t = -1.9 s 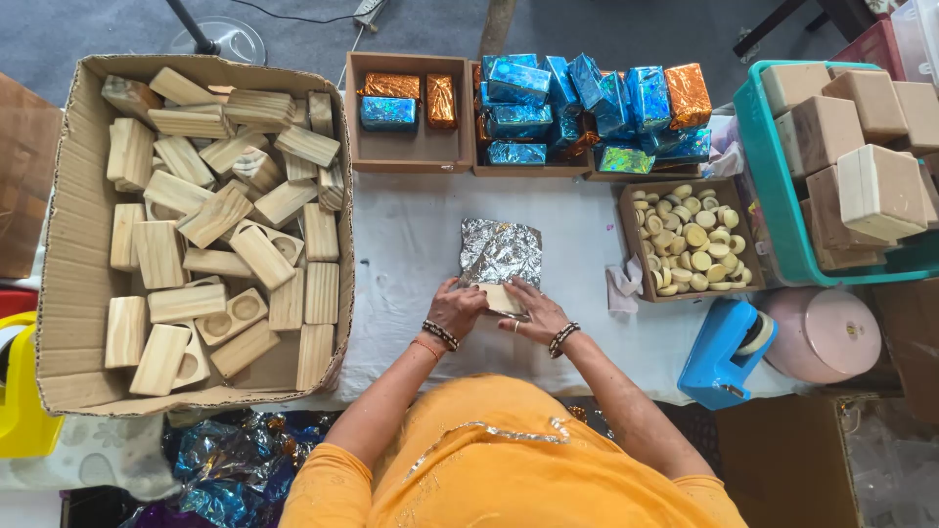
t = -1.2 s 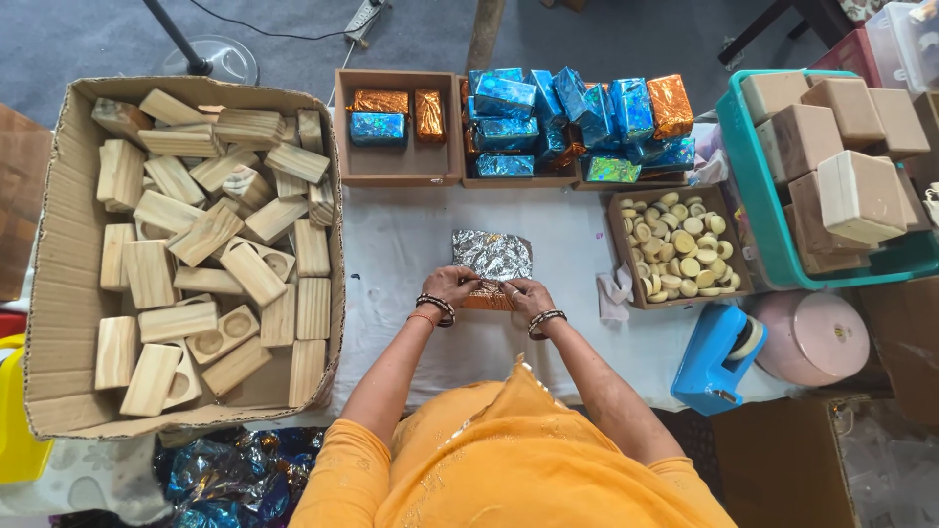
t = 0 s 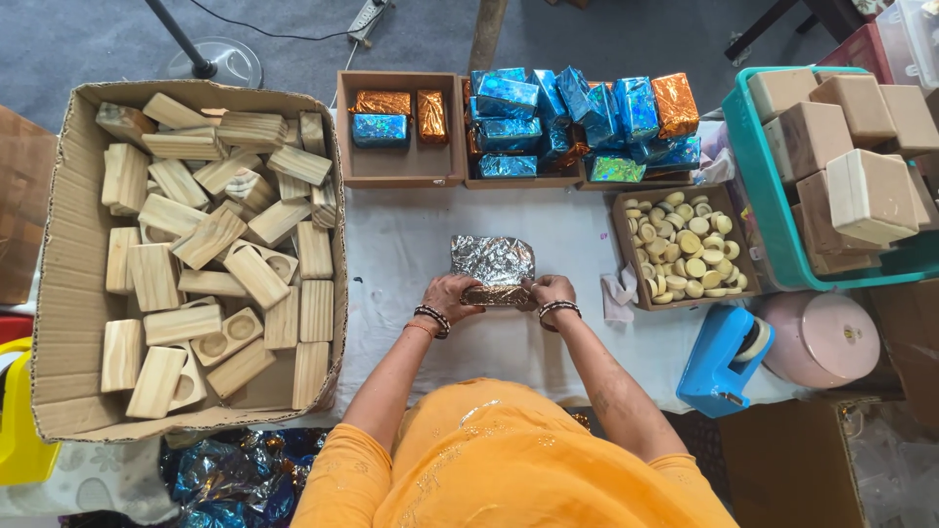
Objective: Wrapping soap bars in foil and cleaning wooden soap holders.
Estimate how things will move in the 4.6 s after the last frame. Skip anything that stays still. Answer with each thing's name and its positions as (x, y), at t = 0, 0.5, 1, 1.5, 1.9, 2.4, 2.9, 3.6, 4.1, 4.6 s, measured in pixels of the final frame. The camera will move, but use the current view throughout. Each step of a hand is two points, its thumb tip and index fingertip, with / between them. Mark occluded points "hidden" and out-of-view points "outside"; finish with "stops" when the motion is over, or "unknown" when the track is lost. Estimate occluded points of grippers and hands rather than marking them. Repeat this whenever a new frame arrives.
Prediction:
copper and silver foil wrapper: (493, 271) (494, 272) (493, 272) (489, 275) (486, 278) (490, 279) (484, 287) (490, 295) (491, 292) (492, 280)
left hand: (482, 309)/(479, 287) (481, 309)/(478, 287) (478, 309)/(478, 285) (473, 291)/(466, 272) (472, 286)/(462, 267) (477, 317)/(475, 279) (471, 312)/(475, 281) (480, 309)/(483, 287) (472, 301)/(483, 275) (477, 281)/(478, 262)
right hand: (529, 284)/(530, 289) (540, 307)/(539, 285) (510, 309)/(504, 283) (508, 290)/(502, 273) (507, 284)/(502, 277) (508, 305)/(499, 285) (510, 308)/(500, 284) (512, 302)/(505, 286) (509, 301)/(504, 273) (507, 279)/(506, 258)

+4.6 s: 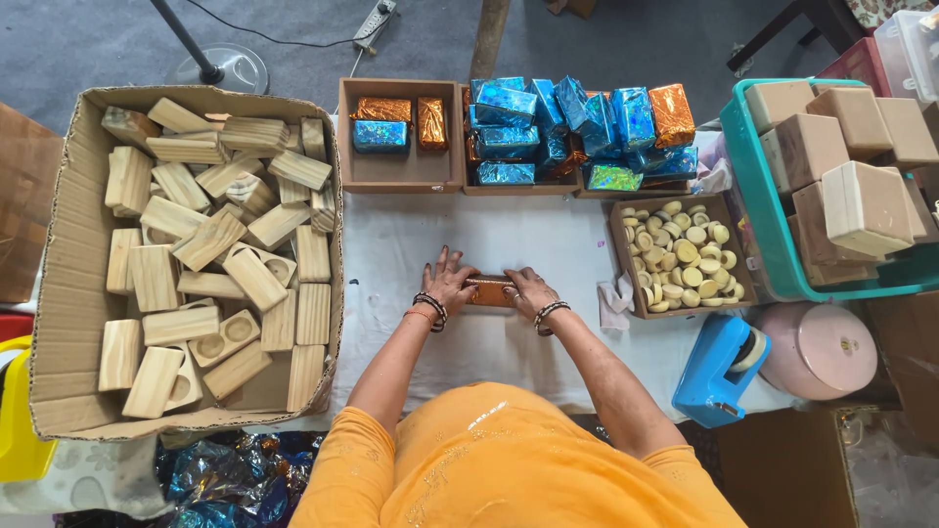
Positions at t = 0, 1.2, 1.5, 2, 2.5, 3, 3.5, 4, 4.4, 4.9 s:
left hand: (476, 291)/(477, 272) (471, 303)/(472, 285) (471, 307)/(474, 289) (471, 300)/(478, 295) (465, 306)/(474, 297) (462, 304)/(474, 297) (456, 299)/(472, 291) (458, 294)/(465, 290) (458, 298)/(459, 293) (490, 328)/(490, 287)
right hand: (505, 289)/(504, 268) (501, 306)/(499, 279) (512, 308)/(504, 287) (511, 299)/(509, 292) (515, 324)/(516, 297) (552, 320)/(556, 302) (510, 309)/(498, 294) (509, 305)/(499, 297) (497, 315)/(501, 298) (499, 315)/(500, 297)

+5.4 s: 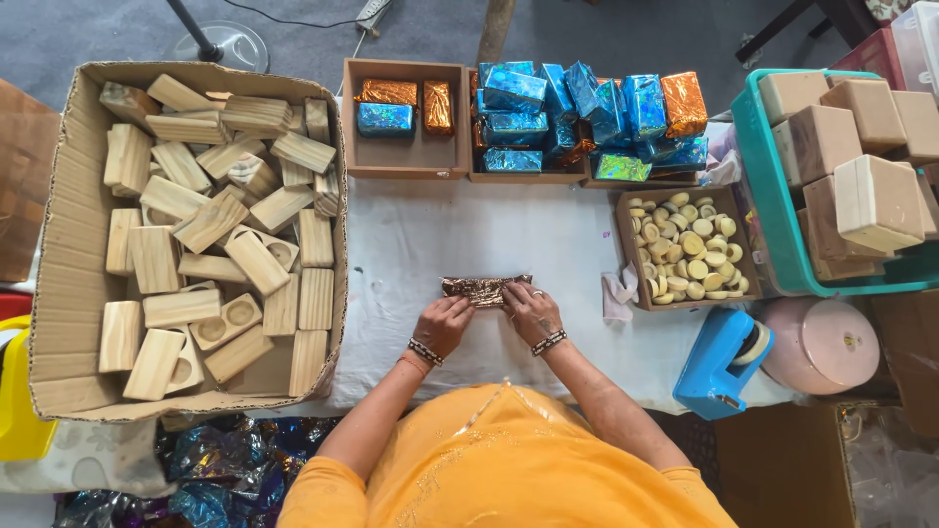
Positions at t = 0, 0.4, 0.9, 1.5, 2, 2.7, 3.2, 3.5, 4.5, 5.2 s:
left hand: (468, 315)/(471, 307) (487, 303)/(493, 286) (490, 297)/(486, 295) (495, 312)/(495, 277) (486, 299)/(485, 290) stops
right hand: (505, 306)/(504, 289) (507, 309)/(507, 290) (508, 307)/(508, 289) (507, 307)/(507, 288) (526, 313)/(523, 298) (766, 369)/(764, 375) (721, 369)/(718, 376) (738, 364)/(734, 371) (729, 398)/(725, 402) (718, 400)/(715, 404)

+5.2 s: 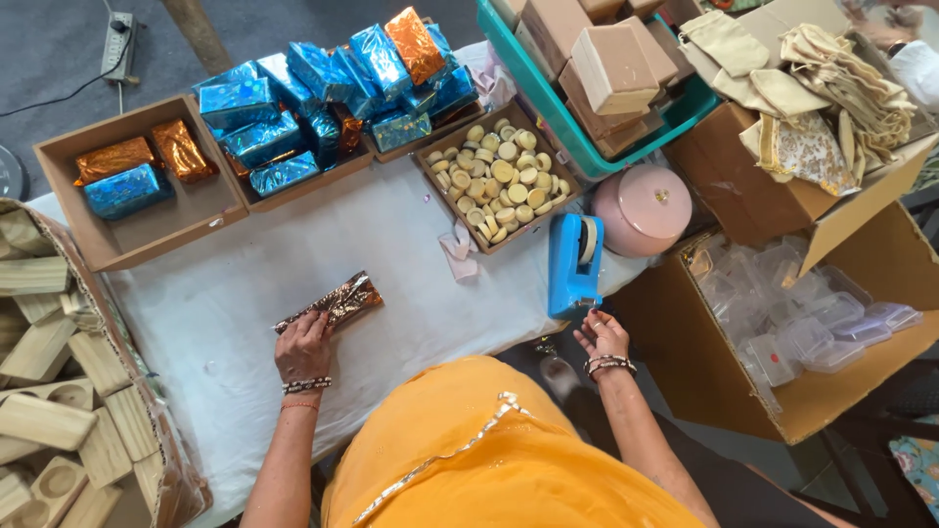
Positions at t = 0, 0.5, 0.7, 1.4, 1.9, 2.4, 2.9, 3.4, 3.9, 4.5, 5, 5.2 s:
right hand: (592, 311)/(592, 314) (586, 317)/(588, 316) (558, 341)/(561, 340) (350, 305)/(353, 307) (350, 310)/(357, 308) (352, 315)/(359, 314) (337, 297)/(344, 298) (346, 308)/(354, 306) (373, 317)/(372, 307) (350, 310)/(349, 299) (340, 296)/(339, 292) (323, 307)/(316, 301)

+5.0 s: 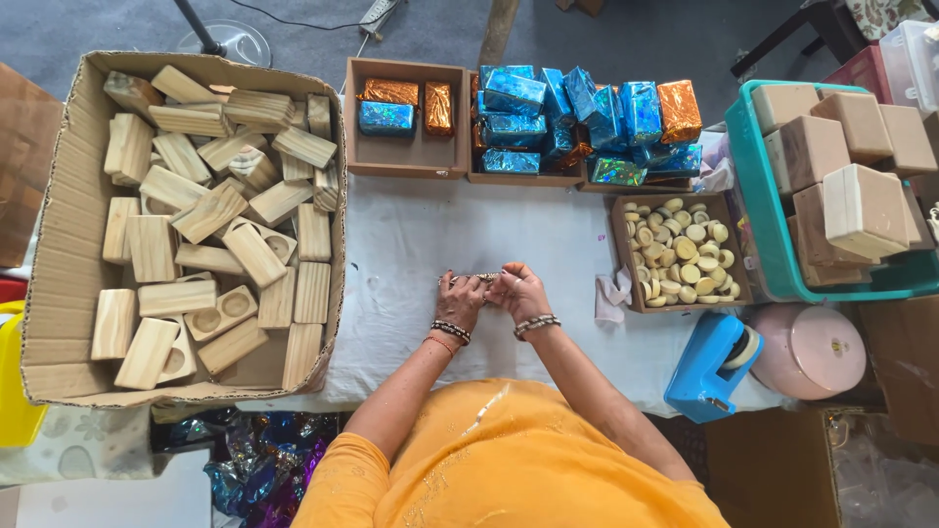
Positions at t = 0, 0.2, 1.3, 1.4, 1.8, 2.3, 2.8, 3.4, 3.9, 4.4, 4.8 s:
right hand: (506, 273)/(505, 269) (535, 271)/(529, 263) unknown

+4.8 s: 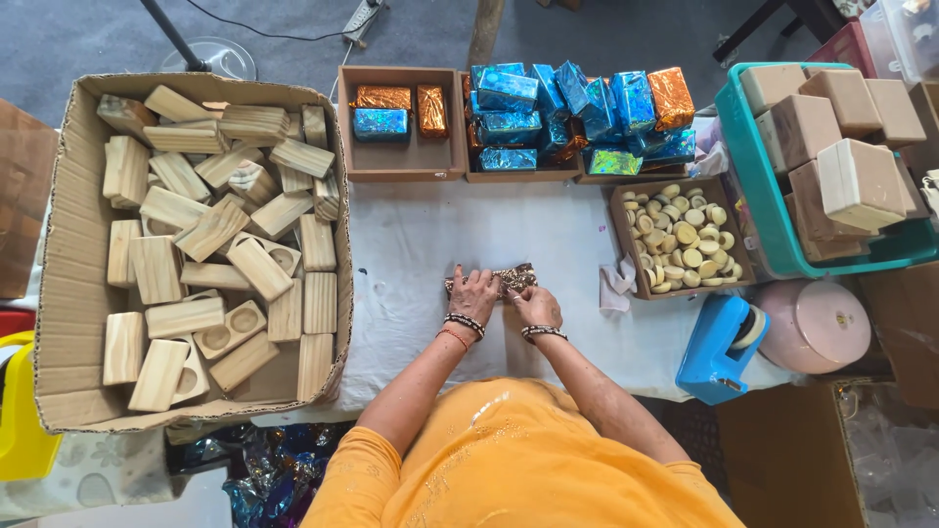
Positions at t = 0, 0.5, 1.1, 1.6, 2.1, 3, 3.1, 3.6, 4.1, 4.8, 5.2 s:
copper and silver foil wrapper: (496, 283) (495, 280) (524, 271) (531, 284) (525, 286) (525, 290) (528, 292) (528, 295) (531, 298) (538, 293) (539, 291)
left hand: (490, 288)/(495, 279) (484, 288)/(492, 272) (531, 302)/(502, 262) (526, 282)/(523, 265) (509, 285)/(496, 262) (523, 284)/(506, 260) (525, 284)/(515, 264) (525, 292)/(525, 278) (524, 290)/(525, 284) (526, 298)/(535, 288) (530, 290)/(536, 283)
right hand: (509, 292)/(520, 304) (532, 309)/(533, 322) (522, 285)/(528, 266) (537, 292)/(532, 265) (537, 295)/(532, 269) (538, 286)/(537, 276) (537, 284)/(535, 268) (534, 285)/(531, 275) (543, 296)/(539, 287) (565, 305)/(555, 294) (711, 334)/(711, 327)

